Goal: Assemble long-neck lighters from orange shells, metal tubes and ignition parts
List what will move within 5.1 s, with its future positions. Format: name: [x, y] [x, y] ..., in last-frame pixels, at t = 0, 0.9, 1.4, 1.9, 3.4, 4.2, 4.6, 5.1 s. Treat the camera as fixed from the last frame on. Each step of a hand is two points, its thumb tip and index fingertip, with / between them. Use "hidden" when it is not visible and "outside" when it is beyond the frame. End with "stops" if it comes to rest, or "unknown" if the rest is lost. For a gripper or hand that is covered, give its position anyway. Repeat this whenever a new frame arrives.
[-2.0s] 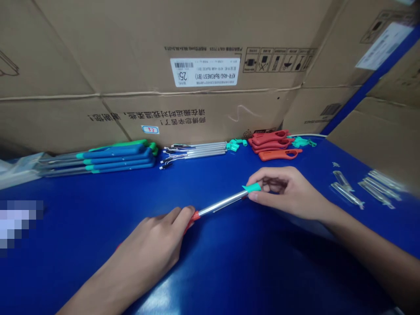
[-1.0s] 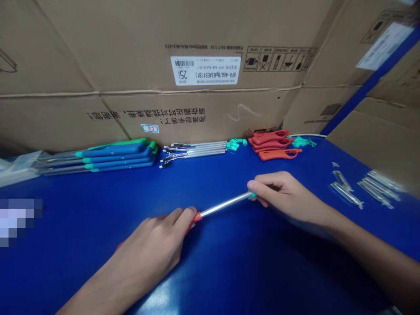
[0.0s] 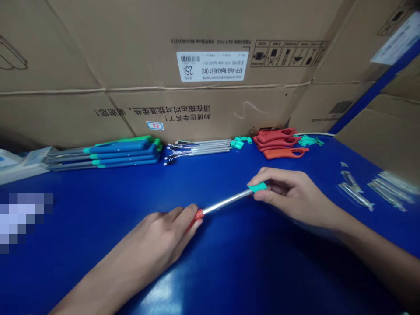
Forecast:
orange long-neck lighter: [195, 218] [192, 213] [167, 216] [112, 186] [197, 216] [200, 213] stops
green plastic collar: [259, 187] [261, 187] [204, 220] hidden [119, 156] [128, 155] [127, 156] [132, 159]
left hand: [198, 223]/[193, 228] [193, 220]/[195, 215] [162, 212]/[177, 214] [143, 190]/[149, 195] [192, 212]/[200, 214] [196, 202]/[204, 208] [197, 201]/[205, 208] [199, 206]/[206, 211]
right hand: [250, 193]/[250, 191] [248, 209]/[247, 191] [251, 254]/[235, 202] [242, 239]/[236, 209] [212, 270]/[196, 216] [206, 246]/[205, 243] [207, 252]/[194, 214] [206, 258]/[198, 214]

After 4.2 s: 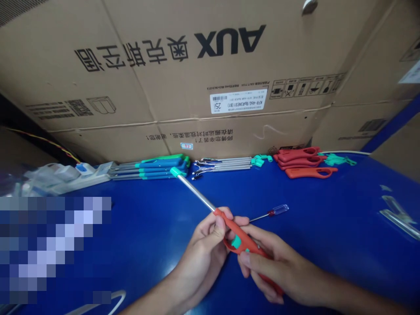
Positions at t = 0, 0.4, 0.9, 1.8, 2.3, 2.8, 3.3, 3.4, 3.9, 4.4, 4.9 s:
orange long-neck lighter: [228, 224] [229, 224] [229, 224] [230, 224] [230, 224] [230, 225] [230, 225] [230, 225] [230, 224] [224, 224] [218, 224]
green plastic collar: [176, 172] [176, 173] [178, 175] [178, 174] [177, 175] [177, 175] [178, 175] [177, 175] [178, 175] [181, 163] [266, 167]
left hand: [228, 214]/[233, 220] [228, 213]/[233, 220] [230, 217]/[235, 223] [230, 217]/[235, 224] [229, 218]/[235, 225] [230, 219]/[235, 224] [231, 219]/[236, 225] [231, 219]/[236, 225] [231, 219]/[236, 227] [223, 209]/[229, 220] [225, 232]/[218, 246]
right hand: [235, 255]/[232, 254] [237, 259]/[221, 225] [235, 265]/[224, 226] [236, 266]/[224, 231] [237, 267]/[224, 231] [237, 269]/[224, 232] [235, 265]/[224, 230] [235, 265]/[224, 230] [237, 266]/[225, 231] [245, 279]/[226, 230] [289, 189]/[275, 178]

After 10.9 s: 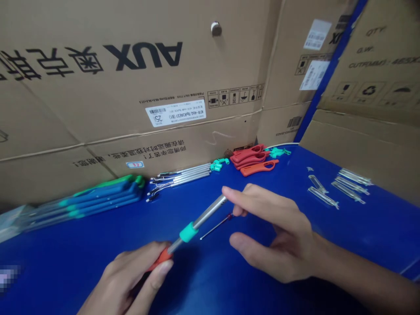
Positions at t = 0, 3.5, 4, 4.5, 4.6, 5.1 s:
green plastic collar: hidden hidden [204, 273] [200, 266] [199, 260] [202, 263]
right hand: [237, 236]/[225, 184] [233, 227]/[224, 185] [197, 308]/[194, 275] [199, 288]/[190, 266] [200, 275]/[192, 262] [202, 275]/[194, 264]

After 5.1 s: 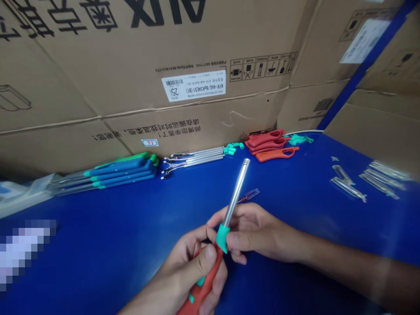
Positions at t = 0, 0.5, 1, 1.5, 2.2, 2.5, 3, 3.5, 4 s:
orange long-neck lighter: [217, 252] [216, 270] [205, 254] [206, 243] [207, 248] [206, 236] [214, 238] [216, 242] [219, 244]
green plastic collar: [222, 237] [227, 266] [218, 249] [216, 238] [219, 241] [218, 231] [228, 234] [230, 237] [232, 240]
right hand: [225, 248]/[214, 237] [225, 301]/[237, 271] [222, 265]/[219, 248] [216, 250]/[212, 238] [216, 251]/[212, 246] [215, 244]/[215, 228] [222, 250]/[229, 238] [222, 253]/[227, 243] [222, 256]/[226, 247]

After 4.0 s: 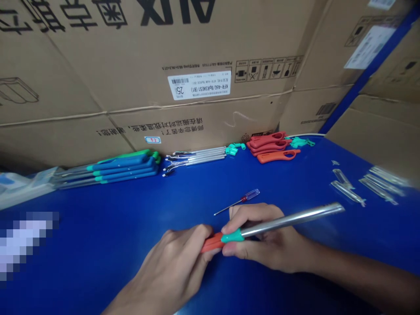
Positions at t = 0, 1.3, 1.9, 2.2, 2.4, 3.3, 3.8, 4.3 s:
orange long-neck lighter: [219, 241] [216, 234] [222, 235] [195, 219] [197, 219] [183, 194] [140, 216] [143, 212]
green plastic collar: [232, 237] [213, 217] [207, 227] [183, 216] [186, 216] [168, 193] [127, 219] [133, 211]
left hand: [210, 244]/[211, 246] [215, 238]/[197, 273] [211, 228]/[213, 222] [190, 222]/[185, 213] [188, 229]/[183, 218] [178, 195]/[178, 198] [189, 204]/[191, 210] [192, 206]/[184, 207]
right hand: [222, 252]/[226, 244] [216, 257]/[219, 266] [221, 216]/[215, 242] [230, 230]/[220, 233] [226, 218]/[228, 233] [224, 208]/[222, 196] [245, 183]/[245, 178] [323, 136]/[327, 134]

